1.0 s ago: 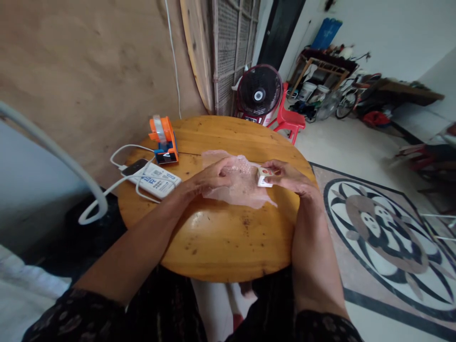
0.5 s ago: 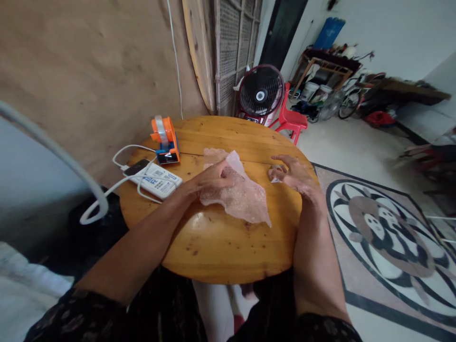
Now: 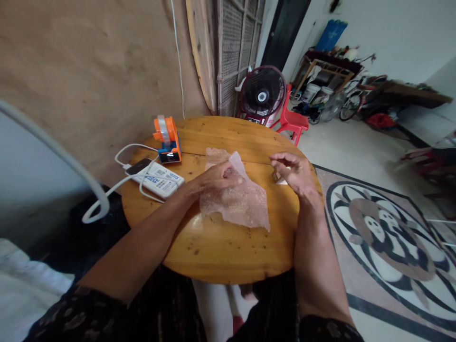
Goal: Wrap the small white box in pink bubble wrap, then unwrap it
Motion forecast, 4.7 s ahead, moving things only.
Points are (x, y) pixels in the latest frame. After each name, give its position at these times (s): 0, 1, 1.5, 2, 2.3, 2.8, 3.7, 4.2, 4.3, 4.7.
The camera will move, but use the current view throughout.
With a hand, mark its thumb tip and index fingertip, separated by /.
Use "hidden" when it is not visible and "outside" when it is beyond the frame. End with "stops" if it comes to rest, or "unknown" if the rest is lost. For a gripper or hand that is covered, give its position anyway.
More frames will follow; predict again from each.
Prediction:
left hand: (242, 182)/(239, 175) (239, 173)/(242, 161) (232, 168)/(228, 157) (230, 169)/(232, 158) (240, 187)/(242, 175) (239, 192)/(237, 172) (238, 183)/(235, 169) stops
right hand: (272, 163)/(270, 159) (246, 179)/(243, 174) (243, 172)/(244, 168) (244, 172)/(246, 164) (244, 171)/(246, 165) (248, 172)/(250, 166) (244, 171)/(246, 162) (244, 172)/(246, 163) (246, 172)/(248, 161) (238, 174)/(236, 164)

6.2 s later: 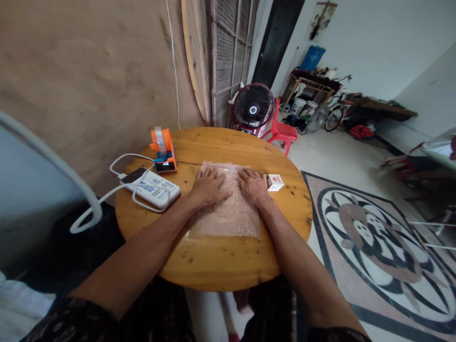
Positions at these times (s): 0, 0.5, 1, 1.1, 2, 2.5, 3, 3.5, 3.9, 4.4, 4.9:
pink bubble wrap sheet: (230, 201) (230, 201) (231, 201) (230, 199) (230, 196) stops
left hand: (231, 192)/(226, 180) (229, 191)/(225, 179) (233, 198)/(234, 186) (233, 197)/(233, 186) (231, 197)/(231, 187) (231, 205)/(230, 189) (230, 205)/(231, 188) (229, 205)/(231, 187) (229, 194)/(231, 190) stops
right hand: (241, 179)/(238, 171) (241, 178)/(241, 174) (241, 179)/(242, 173) (241, 179)/(241, 171) (241, 181)/(241, 181) (242, 182)/(242, 180) (236, 190)/(235, 181) (247, 192)/(235, 180) (245, 189)/(234, 181) (257, 168)/(252, 166) (260, 182)/(265, 174)

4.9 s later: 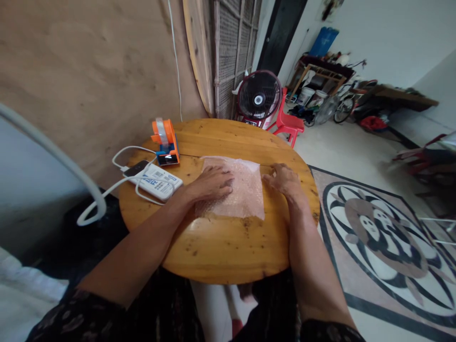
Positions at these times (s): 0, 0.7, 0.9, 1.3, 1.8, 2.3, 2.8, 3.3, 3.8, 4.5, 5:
small white box: hidden (263, 163) (245, 174) (242, 178) (242, 175) (240, 172) (240, 173) (236, 174) (235, 175) stops
left hand: (230, 188)/(233, 183) (230, 189)/(233, 183) (231, 189)/(234, 184) (231, 192)/(236, 186) (231, 192)/(237, 184) (230, 192)/(238, 183) (230, 192)/(232, 186) (225, 184)/(228, 185) (223, 182)/(225, 183) stops
right hand: (265, 175)/(270, 168) (261, 160)/(260, 153) (246, 171)/(240, 162) (239, 175)/(235, 165) (236, 177)/(236, 163) (238, 178)/(238, 163) (235, 180)/(237, 161) (237, 183)/(235, 164) (240, 184)/(234, 165) (235, 184)/(237, 173) (234, 185)/(236, 171)

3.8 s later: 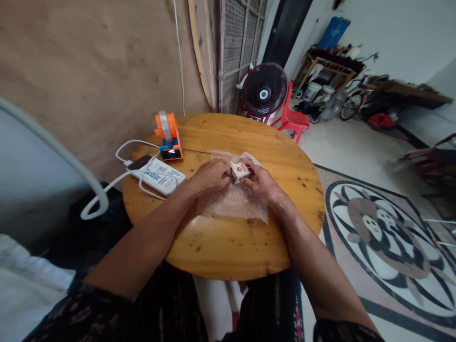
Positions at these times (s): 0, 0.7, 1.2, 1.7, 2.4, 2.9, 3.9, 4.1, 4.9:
left hand: (228, 178)/(229, 180) (228, 176)/(229, 179) (228, 176)/(230, 178) (227, 176)/(231, 178) (228, 176)/(230, 179) (227, 176)/(230, 179) (220, 170)/(227, 171) (222, 170)/(228, 174) (237, 205)/(237, 195)
right hand: (244, 180)/(239, 161) (240, 181)/(241, 169) (238, 181)/(240, 168) (240, 183)/(239, 170) (239, 186)/(239, 174) (238, 188)/(239, 174) (260, 157)/(254, 143) (260, 155)/(254, 145) (256, 158)/(246, 153)

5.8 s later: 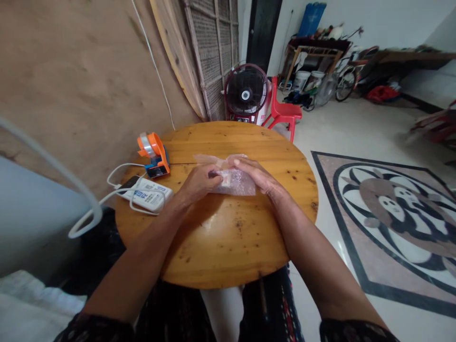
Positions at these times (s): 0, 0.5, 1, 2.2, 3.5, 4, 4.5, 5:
pink bubble wrap sheet: (229, 178) (226, 180) (223, 180) (218, 180) (215, 178) (216, 177) (217, 175) (222, 174)
right hand: (234, 161)/(228, 162) (229, 176)/(233, 177) (223, 177)/(226, 174) (220, 184)/(220, 179) stops

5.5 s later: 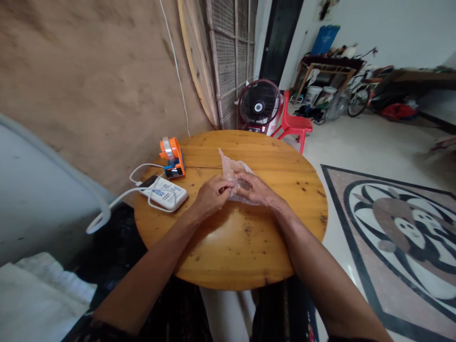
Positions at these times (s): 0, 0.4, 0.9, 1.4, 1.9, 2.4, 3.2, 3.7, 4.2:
pink bubble wrap sheet: (235, 180) (238, 182) (241, 181) (242, 184) (243, 185) (243, 185) (243, 184) (242, 185) (237, 182)
right hand: (232, 191)/(230, 182) (236, 182)/(231, 180) (238, 176)/(233, 174) (243, 170)/(239, 159) (243, 168)/(238, 160) (249, 163)/(245, 154) (248, 180)/(256, 163) (251, 197)/(253, 199) (239, 191)/(239, 195)

